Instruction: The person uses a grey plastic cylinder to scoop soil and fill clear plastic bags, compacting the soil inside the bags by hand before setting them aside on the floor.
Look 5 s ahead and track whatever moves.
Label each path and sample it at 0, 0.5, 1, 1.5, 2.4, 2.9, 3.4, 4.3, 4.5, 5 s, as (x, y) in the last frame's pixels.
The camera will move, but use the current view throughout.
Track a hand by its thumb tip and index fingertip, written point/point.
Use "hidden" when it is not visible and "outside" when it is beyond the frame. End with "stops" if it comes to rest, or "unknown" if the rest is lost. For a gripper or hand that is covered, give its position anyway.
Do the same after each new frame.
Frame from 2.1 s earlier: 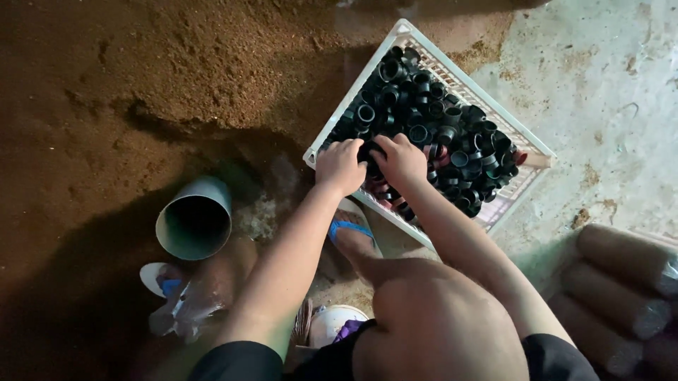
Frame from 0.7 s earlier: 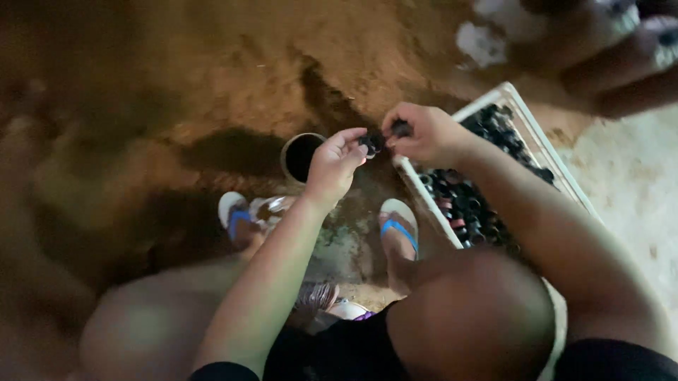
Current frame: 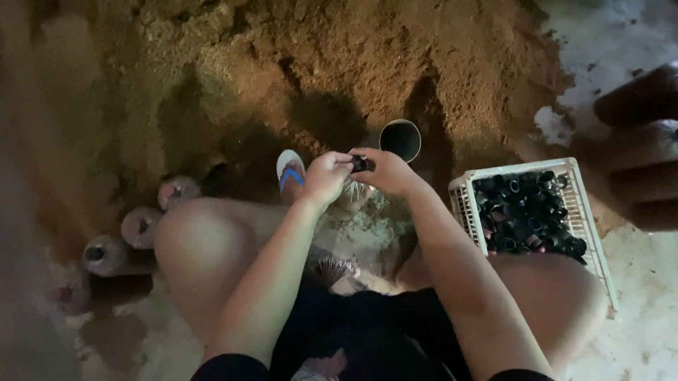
clear plastic bag filled with soil: (353, 197) (356, 179) (363, 184) stops
black plastic neck ring: (357, 164) (388, 174) (386, 186) (373, 186) hidden hidden (363, 190) (361, 187) hidden hidden
left hand: (348, 166)/(348, 159) (361, 190)/(350, 173) (356, 188)/(356, 184) (356, 185)/(357, 188) (352, 203)/(342, 156) (358, 194)/(344, 162) (358, 196)/(350, 166) (356, 186)/(353, 166) (357, 187)/(355, 164) (361, 204)/(363, 176)
right hand: (354, 179)/(352, 155) (392, 176)/(382, 163) (372, 194)/(387, 174) (369, 195)/(368, 187) (369, 182)/(373, 190) (358, 191)/(368, 195) (358, 195)/(368, 200) (352, 192)/(356, 190) (355, 182)/(363, 186) (346, 199)/(358, 196)

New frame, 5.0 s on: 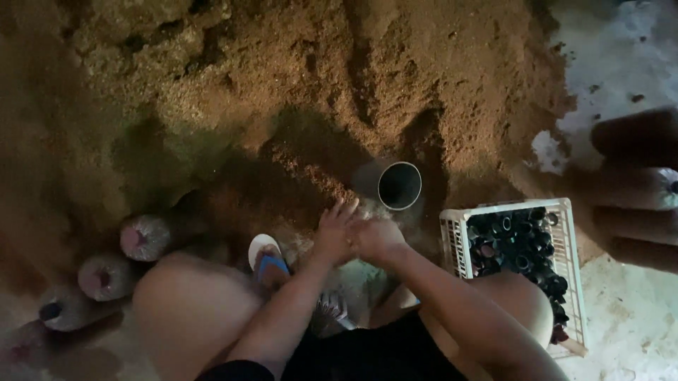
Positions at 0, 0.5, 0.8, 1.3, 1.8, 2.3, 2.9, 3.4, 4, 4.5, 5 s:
clear plastic bag filled with soil: (359, 221) (360, 222) (357, 229) (353, 229) (352, 229) (360, 233) (360, 233) (354, 234) (349, 237) (353, 236) (354, 232)
black plastic neck ring: hidden hidden hidden hidden hidden (372, 232) (357, 226) (349, 232) stops
left hand: (361, 242)/(364, 213) (356, 235)/(365, 214) (357, 234)/(358, 222) (351, 243)/(346, 206) (349, 236)/(344, 204) (355, 233)/(358, 220) (361, 229)/(361, 213) (354, 230)/(352, 211) (349, 249)/(342, 213) (355, 243)/(348, 228) (356, 241)/(352, 226)
right hand: (346, 245)/(358, 240) (351, 232)/(362, 237) (354, 231)/(363, 235) (350, 242)/(355, 244) (352, 237)/(355, 244) (358, 247)/(357, 227) (350, 234)/(351, 215) (356, 238)/(343, 221) (353, 238)/(347, 222) (359, 235)/(361, 237) (355, 231)/(364, 234)

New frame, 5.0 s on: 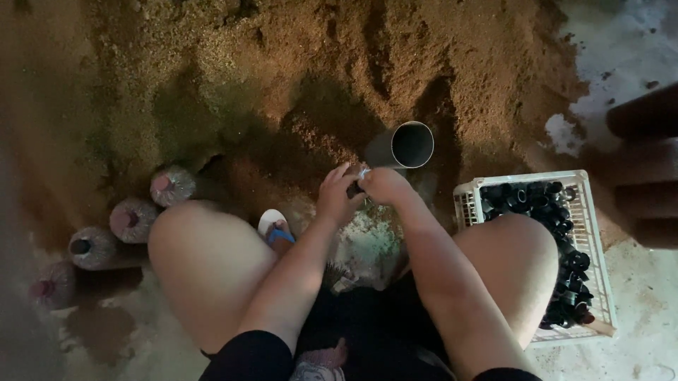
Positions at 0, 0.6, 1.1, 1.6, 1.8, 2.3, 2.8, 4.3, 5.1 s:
left hand: (362, 193)/(358, 179) (362, 196)/(361, 182) (371, 201)/(367, 186) (376, 196)/(369, 185) (375, 195)/(368, 184) (369, 192)/(365, 184) (361, 191)/(360, 181) stops
right hand: (361, 183)/(369, 188) (365, 193)/(375, 197) (371, 191)/(379, 200) (366, 181)/(385, 190) (368, 187)/(381, 196) (364, 181)/(376, 191) (364, 182)/(383, 199) (379, 182)/(380, 191) (380, 181)/(387, 193)

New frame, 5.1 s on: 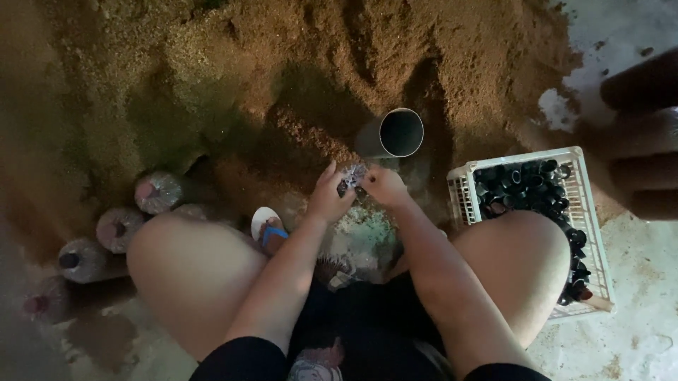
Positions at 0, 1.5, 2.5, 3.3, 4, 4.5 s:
left hand: (350, 187)/(347, 174) (352, 184)/(344, 182) (346, 188)/(345, 174) (344, 191)/(340, 186) (353, 156)/(338, 148) (348, 164)/(348, 170)
right hand: (367, 176)/(374, 188) (361, 171)/(357, 171) (360, 170)/(359, 170) (349, 184)/(352, 177) (350, 185)/(358, 185) (354, 179)/(357, 173)

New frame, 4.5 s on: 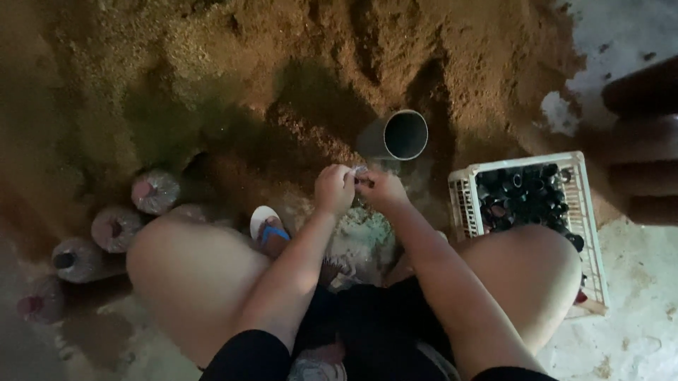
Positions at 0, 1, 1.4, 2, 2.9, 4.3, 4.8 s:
clear plastic bag filled with soil: (359, 181) (356, 186) (356, 185) (358, 185) (363, 185) (359, 191) (355, 194)
left hand: (352, 171)/(352, 176) (351, 187)/(345, 192) (347, 184)/(340, 189) (360, 184)/(357, 165) (361, 189)/(361, 171) (357, 193)/(359, 175) (365, 197)/(359, 177)
right hand: (358, 185)/(361, 179) (356, 187)/(354, 173) (358, 185)/(355, 171) (360, 186)/(356, 174) (363, 182)/(376, 203) (356, 193)/(361, 172) (359, 196)/(358, 178)

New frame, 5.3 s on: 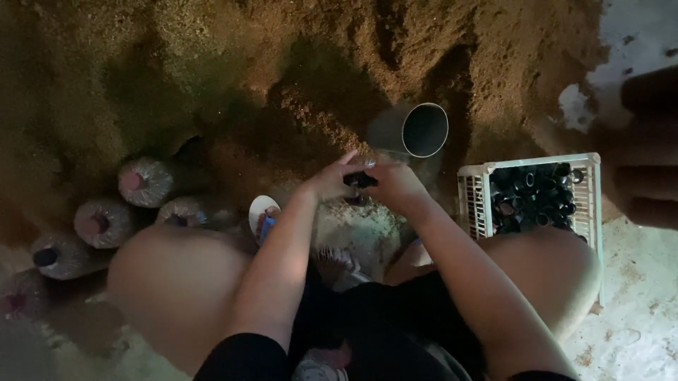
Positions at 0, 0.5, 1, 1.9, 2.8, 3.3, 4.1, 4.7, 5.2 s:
black plastic cap: (363, 180) (364, 181) (373, 177) (361, 178) (359, 176) (360, 175) (351, 129) (352, 141) (353, 171)
left hand: (362, 197)/(369, 169) (352, 177)/(358, 154) (367, 173)/(345, 156) (368, 169)/(346, 156) (367, 173)/(340, 161) (332, 152)/(343, 155) (331, 152)/(332, 163) (323, 149)/(326, 159) (347, 164)/(325, 166)
right hand: (368, 190)/(365, 170) (365, 187)/(368, 175) (361, 184)/(367, 166) (368, 175)/(376, 159) (366, 174)/(374, 158) (361, 197)/(370, 165) (363, 157)/(366, 165) (383, 150)/(374, 161) (354, 164)/(370, 157)

